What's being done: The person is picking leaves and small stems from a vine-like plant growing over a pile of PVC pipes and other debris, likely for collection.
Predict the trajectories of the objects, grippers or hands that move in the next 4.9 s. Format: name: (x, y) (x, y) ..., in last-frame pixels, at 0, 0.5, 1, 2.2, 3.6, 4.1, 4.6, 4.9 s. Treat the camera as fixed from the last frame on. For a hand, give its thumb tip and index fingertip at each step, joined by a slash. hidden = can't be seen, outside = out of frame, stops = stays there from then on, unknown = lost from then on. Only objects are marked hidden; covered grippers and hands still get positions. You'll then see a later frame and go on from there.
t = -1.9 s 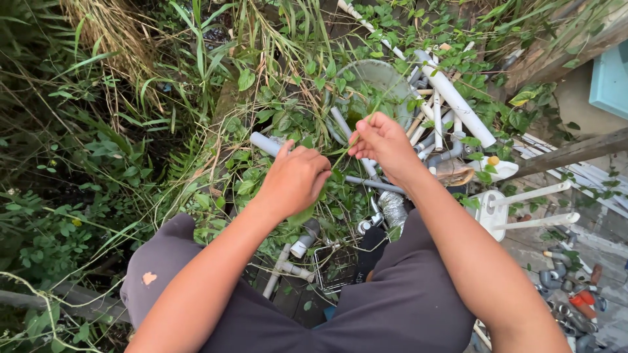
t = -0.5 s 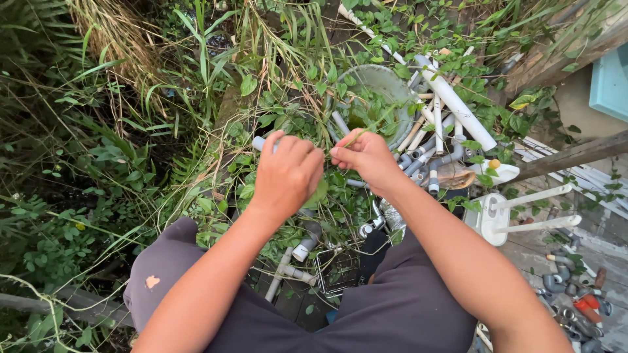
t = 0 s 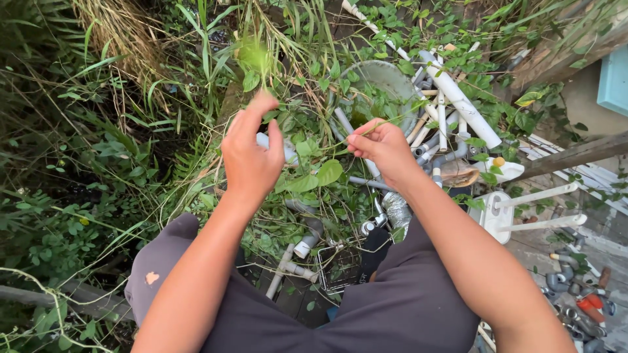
thin green vine stem with broad leaves: (332, 157) (330, 155) (330, 154) (329, 151) (351, 163) (346, 134) hidden hidden
left hand: (274, 123)/(279, 103) (289, 138)/(299, 112) (316, 163)/(326, 149) (314, 151)/(320, 150) (345, 177)/(345, 173) (353, 164)/(354, 161) (363, 159)/(365, 159) (385, 131)/(387, 127)
right hand: (349, 137)/(353, 134) (349, 137)/(353, 133) (344, 141)/(347, 136) (337, 156)/(329, 150) (352, 155)/(353, 152) (361, 146)/(361, 143) (466, 123)/(465, 122) (435, 130)/(426, 112)

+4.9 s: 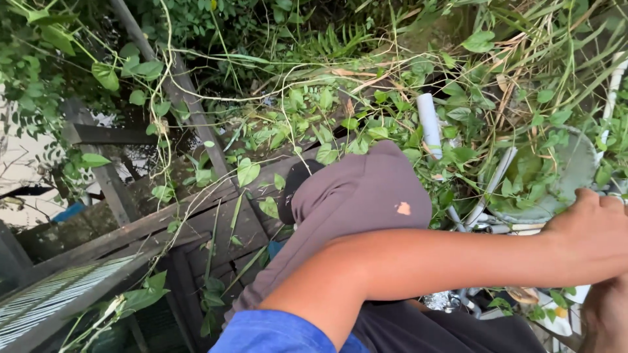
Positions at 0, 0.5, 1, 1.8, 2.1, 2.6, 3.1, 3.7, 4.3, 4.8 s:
thin green vine stem with broad leaves: hidden hidden (611, 214) (594, 212) (592, 208) (616, 210) (611, 173) (602, 223) (619, 237) outside
left hand: (612, 246)/(612, 242) (621, 248)/(625, 253) (603, 245)/(606, 245) (592, 240)/(599, 236) (590, 237)/(591, 234) (623, 224)/(615, 226) (608, 207)/(606, 206) (569, 238)/(595, 236) (559, 253)/(594, 241) (548, 310)/(590, 304)
right hand: (603, 265)/(619, 246) (595, 245)/(611, 239) (594, 249)/(608, 240) (565, 243)/(570, 237) (566, 240)/(571, 233) (591, 230)/(597, 227) outside (596, 243)/(597, 236) (621, 248)/(627, 243) outside

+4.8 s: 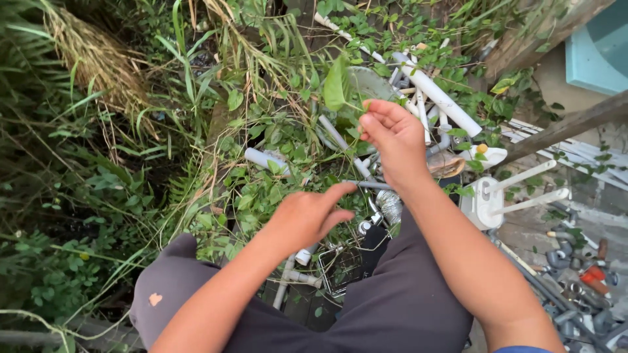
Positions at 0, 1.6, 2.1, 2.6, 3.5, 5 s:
thin green vine stem with broad leaves: (353, 113) (307, 173) hidden hidden hidden hidden
green fern frond tangled with vine leaves: hidden hidden hidden hidden (165, 181) (119, 213)
left hand: (345, 214)/(353, 185) (283, 235)/(290, 222) unknown

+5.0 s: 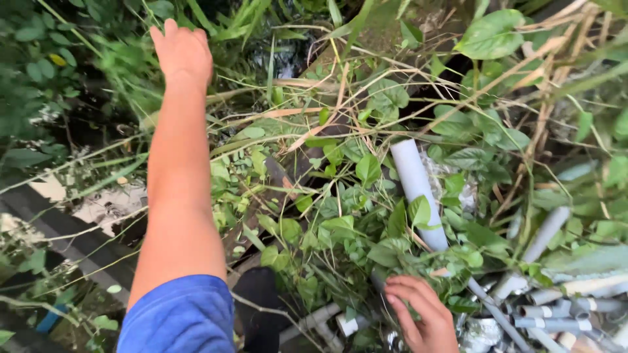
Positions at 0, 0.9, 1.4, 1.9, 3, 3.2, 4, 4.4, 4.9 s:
green fern frond tangled with vine leaves: (137, 64) outside hidden hidden outside outside outside hidden hidden
left hand: (197, 47)/(194, 43) outside unknown
right hand: (389, 297)/(384, 292) outside outside outside outside outside outside unknown

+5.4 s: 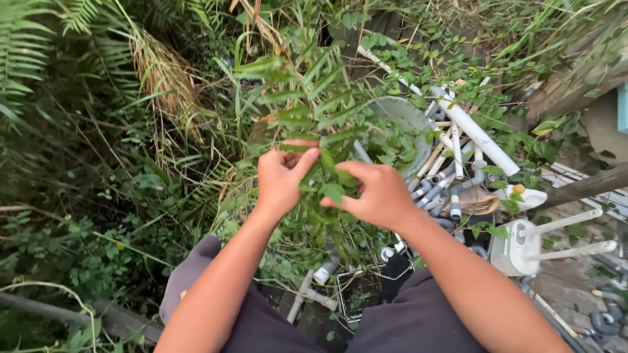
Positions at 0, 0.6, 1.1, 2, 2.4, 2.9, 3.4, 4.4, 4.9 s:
green fern frond tangled with vine leaves: (319, 147) (347, 183) (358, 190) (355, 211) (351, 214) (352, 221) (348, 219) (345, 211) (349, 189)
left hand: (316, 153)/(315, 144) (351, 202)/(352, 199) (321, 180)/(329, 165) (322, 169)/(324, 168) (311, 156)/(306, 152) (324, 176)/(326, 174) (326, 173)/(330, 176) (337, 173)/(340, 161) (318, 155)/(319, 153)
right hand: (325, 196)/(336, 174) (359, 147)/(374, 124) (367, 160)/(362, 152) (347, 184)/(338, 181) (345, 179)/(339, 176) (332, 186)/(329, 181) (332, 177)/(332, 180) (347, 174)/(348, 166) (393, 139)/(399, 122)

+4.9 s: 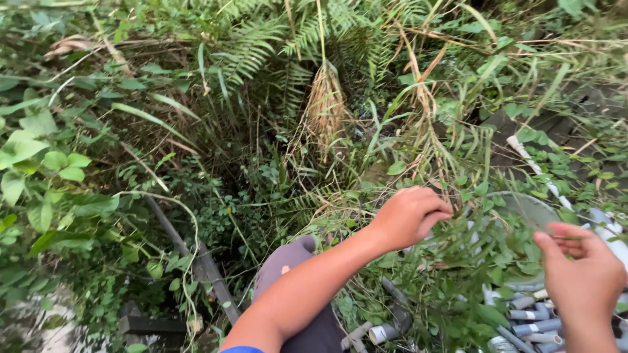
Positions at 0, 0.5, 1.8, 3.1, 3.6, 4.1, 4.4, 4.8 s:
green fern frond tangled with vine leaves: (466, 263) (457, 295) (471, 300) (467, 295) (460, 281) (464, 288) (469, 284) (486, 268)
left hand: (448, 217)/(449, 216) (459, 239)/(462, 235) (451, 247)/(452, 250) (466, 245)/(466, 248) (458, 232)/(459, 232) (455, 236)/(458, 232) (467, 247)/(469, 245) (443, 202)/(445, 203)
right hand: (535, 239)/(550, 225) (454, 247)/(454, 236) (473, 239)/(469, 238) (478, 237)/(476, 229) (469, 237)/(473, 221) (467, 239)/(463, 235) (478, 236)/(476, 233) (566, 231)/(559, 230)

